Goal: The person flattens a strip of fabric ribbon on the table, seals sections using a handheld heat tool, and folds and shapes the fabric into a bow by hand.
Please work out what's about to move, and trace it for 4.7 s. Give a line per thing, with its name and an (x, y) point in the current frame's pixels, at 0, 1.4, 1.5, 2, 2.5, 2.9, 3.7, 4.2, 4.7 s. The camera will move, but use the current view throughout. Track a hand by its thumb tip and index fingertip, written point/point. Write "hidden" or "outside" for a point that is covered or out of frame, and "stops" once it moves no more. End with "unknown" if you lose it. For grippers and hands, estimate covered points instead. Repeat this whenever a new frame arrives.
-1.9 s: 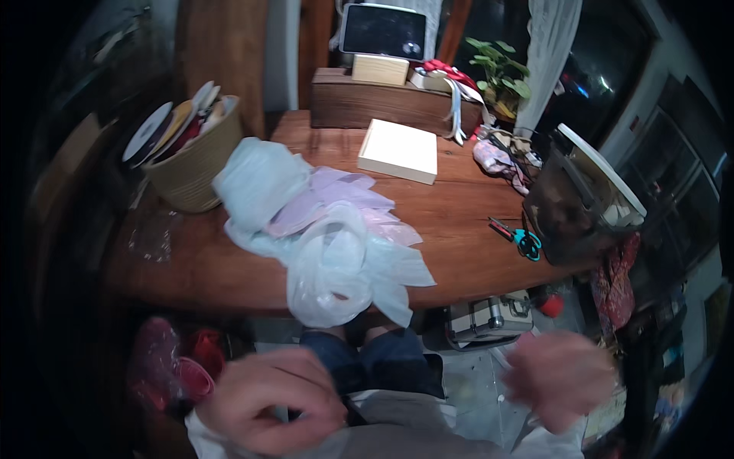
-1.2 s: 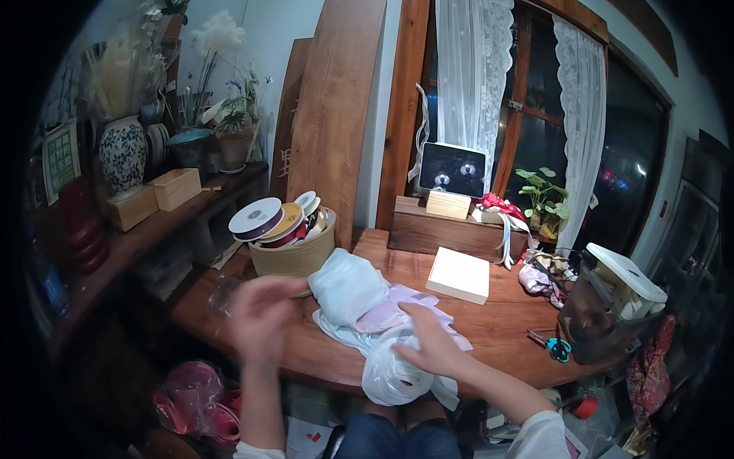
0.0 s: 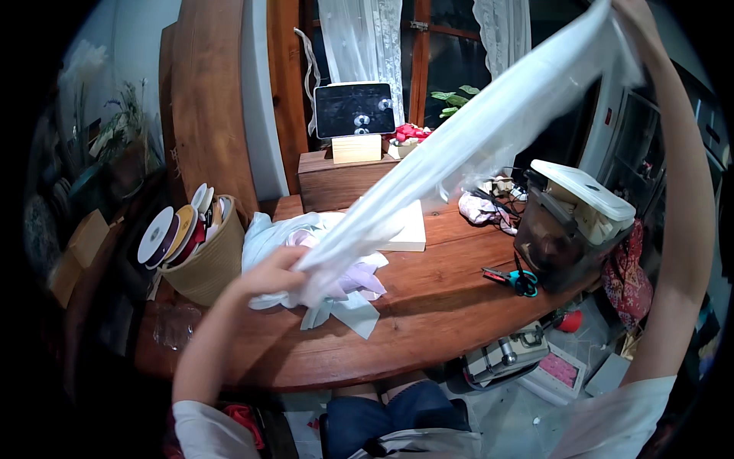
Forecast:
white sheer fabric strip: (464, 147) (356, 337) (358, 355) (362, 357) (363, 358) (368, 358) (377, 334) (378, 318) (378, 318)
pile of pastel fabric strips: (292, 244) (292, 244) (292, 244) (292, 244) (292, 244) (324, 255) (303, 235) stops
black hair straightener: (490, 200) (490, 200) (490, 200) (490, 200) (490, 200) (490, 200) (501, 202) (505, 202) (492, 197)
left hand: (307, 280)/(323, 265) (160, 289)/(162, 305) (177, 295)/(176, 309) (202, 303)/(196, 318) (230, 332)/(221, 311) (297, 270)/(320, 247) (272, 326)/(267, 321) (275, 323)/(275, 307) (285, 353)/(282, 332)
right hand: outside (551, 253)/(557, 267) (536, 262)/(544, 275) (469, 310)/(469, 297) (450, 304)/(453, 298) (452, 301)/(455, 298) (453, 244)/(453, 242) (516, 196)/(515, 195) (503, 192)/(501, 193)

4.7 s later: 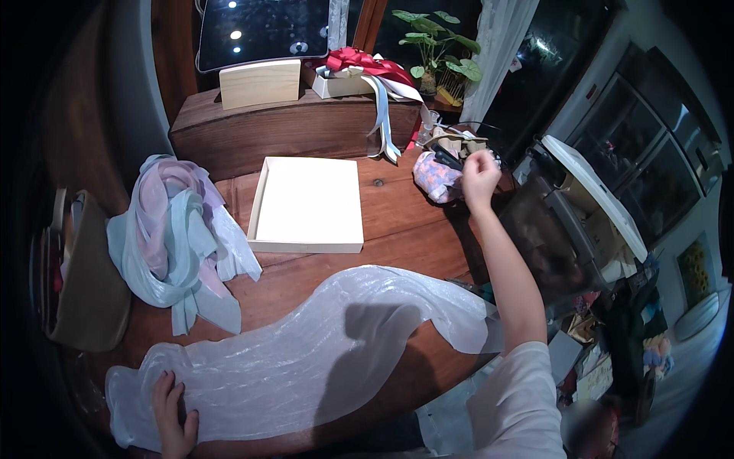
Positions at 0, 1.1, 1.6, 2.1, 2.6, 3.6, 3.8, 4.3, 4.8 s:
white sheer fabric strip: (304, 361) (304, 361) (304, 361) (256, 379) (227, 413) (230, 430) (222, 447) outside (138, 385)
black hair straightener: (456, 164) (457, 186) (584, 266) outside outside outside outside outside (374, 418)
left hand: (195, 417)/(182, 391) (175, 427)/(151, 393) (189, 453)/(175, 438) (134, 429)/(135, 431) (139, 454)/(140, 455) (139, 444)/(146, 435) (137, 454)/(144, 444) unknown
right hand: (472, 159)/(470, 160) (479, 190)/(467, 157) (538, 359)/(548, 317) outside outside outside outside outside (388, 437)/(372, 432)

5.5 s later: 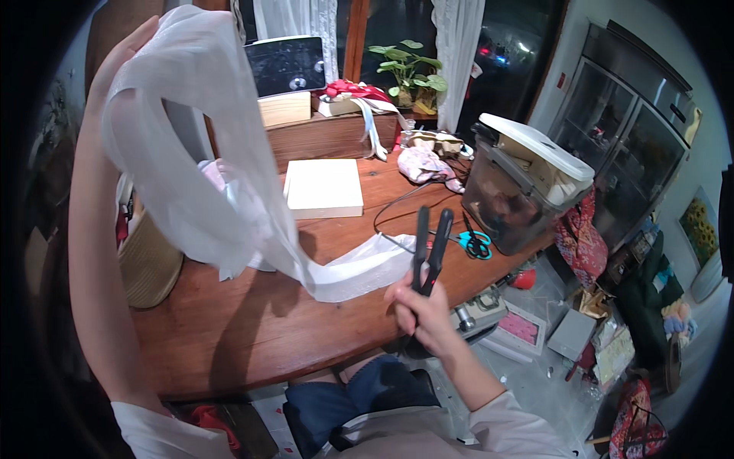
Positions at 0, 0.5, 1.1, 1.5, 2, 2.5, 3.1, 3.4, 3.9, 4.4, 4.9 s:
white sheer fabric strip: (224, 115) (130, 156) (229, 278) (271, 323) (258, 298) (254, 303) (260, 303) (262, 303) (263, 300) (262, 299) (273, 298)
black hair straightener: (425, 270) (325, 221) (396, 149) (358, 164) (380, 154) (314, 384) (227, 376) (253, 359) (416, 226) (436, 220) (339, 387)
right hand: (400, 286)/(404, 288) (322, 245)/(324, 238) (409, 181)/(406, 169) (374, 173)/(369, 166) (389, 172)/(393, 158) (325, 393)/(331, 400) (227, 380)/(232, 395) (257, 363)/(256, 377) (416, 214)/(412, 231) (440, 224)/(454, 232) (350, 397)/(356, 398)

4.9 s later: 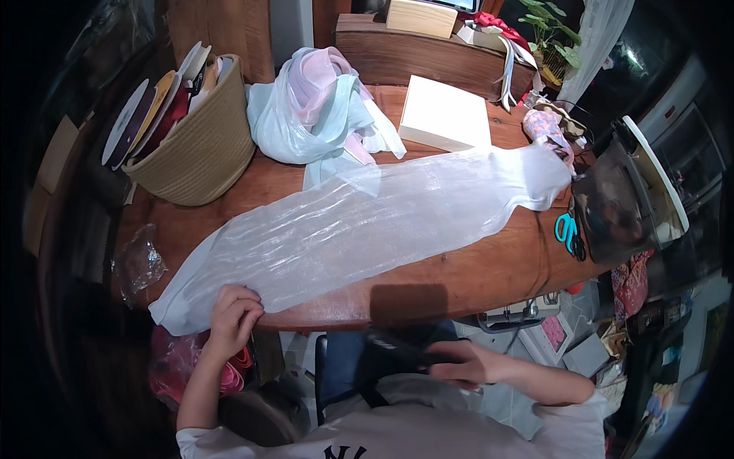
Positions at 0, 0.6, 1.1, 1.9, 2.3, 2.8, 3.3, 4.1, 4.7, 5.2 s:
white sheer fabric strip: (367, 227) (359, 231) (361, 241) (360, 247) (346, 238) (324, 166) (335, 180) (354, 234) stops
black hair straightener: (415, 352) (300, 317) (505, 235) (612, 167) (471, 184) (549, 75) (599, 149) (501, 259) (306, 316) (302, 302)
left hand: (262, 313)/(257, 308) (253, 304)/(250, 278) (264, 308)/(255, 268) (213, 290)/(204, 264) (197, 266)/(191, 257) (137, 163)/(124, 163) (139, 281)/(139, 260) (223, 327)/(225, 313) (218, 328)/(221, 323) (255, 292)/(245, 257)
right hand: (429, 368)/(426, 367) (301, 327)/(300, 341) (510, 238)/(497, 254) (587, 182)/(596, 179) (488, 204)/(486, 193) (550, 100)/(551, 89) (594, 170)/(595, 154) (504, 296)/(510, 272) (312, 320)/(310, 343) (306, 303)/(303, 326)

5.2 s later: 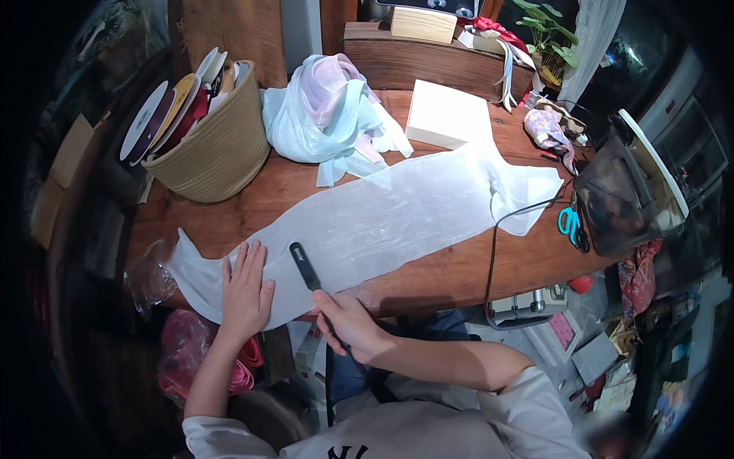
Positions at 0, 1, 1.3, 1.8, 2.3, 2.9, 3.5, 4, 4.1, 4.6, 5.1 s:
white sheer fabric strip: (361, 229) (386, 226) (377, 230) (370, 233) (363, 236) (361, 243) (380, 226) (394, 227) (391, 235) (380, 243) (374, 239)
black hair straightener: (315, 290) (586, 160) (609, 160) (382, 346) (332, 320) (465, 259) (575, 227) (432, 335) (408, 329) (364, 311) (344, 287)
left hand: (270, 283)/(260, 249) (267, 284)/(257, 250) (304, 324)/(296, 295) (286, 322)/(284, 316) (284, 294)/(279, 267) (288, 289)/(277, 257) (313, 306)/(302, 272) (310, 316)/(302, 315) (307, 328)/(299, 326) (295, 310)/(296, 292) (306, 323)/(292, 274)
right hand: (319, 291)/(315, 314) (590, 152)/(587, 171) (608, 167)/(606, 175) (388, 348)/(383, 367) (340, 331)/(335, 346) (477, 262)/(460, 280) (587, 228)/(563, 238) (442, 341)/(432, 359) (414, 336)/(405, 357) (371, 321)/(363, 339) (352, 300)/(342, 318)

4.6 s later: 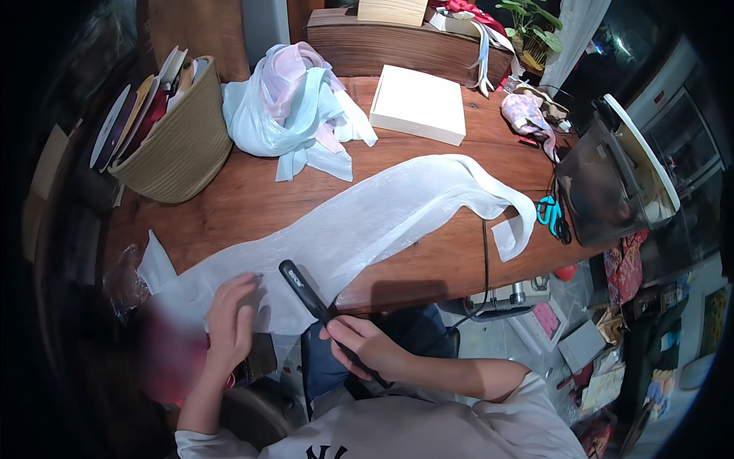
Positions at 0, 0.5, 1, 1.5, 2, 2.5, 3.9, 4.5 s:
white sheer fabric strip: (338, 239) (334, 234) (334, 236) (350, 240) (394, 225) (372, 240) (422, 414) (374, 375)
black hair straightener: (321, 312) (300, 287) (298, 290) (497, 198) (640, 129) (447, 112) (455, 125) (455, 125)
left hand: (254, 311)/(255, 292) (268, 324)/(252, 274) (246, 323)/(255, 312) (246, 328)/(254, 319) (240, 324)/(248, 318) (162, 285)/(179, 287) (328, 437)/(340, 412) (158, 384)/(151, 362)
right hand: (330, 322)/(325, 340) (311, 300)/(304, 318) (305, 292)/(301, 318) (504, 193)/(500, 232) (633, 132)/(619, 144) (445, 121)/(460, 121) (503, 436)/(482, 427) (561, 313)/(562, 301)

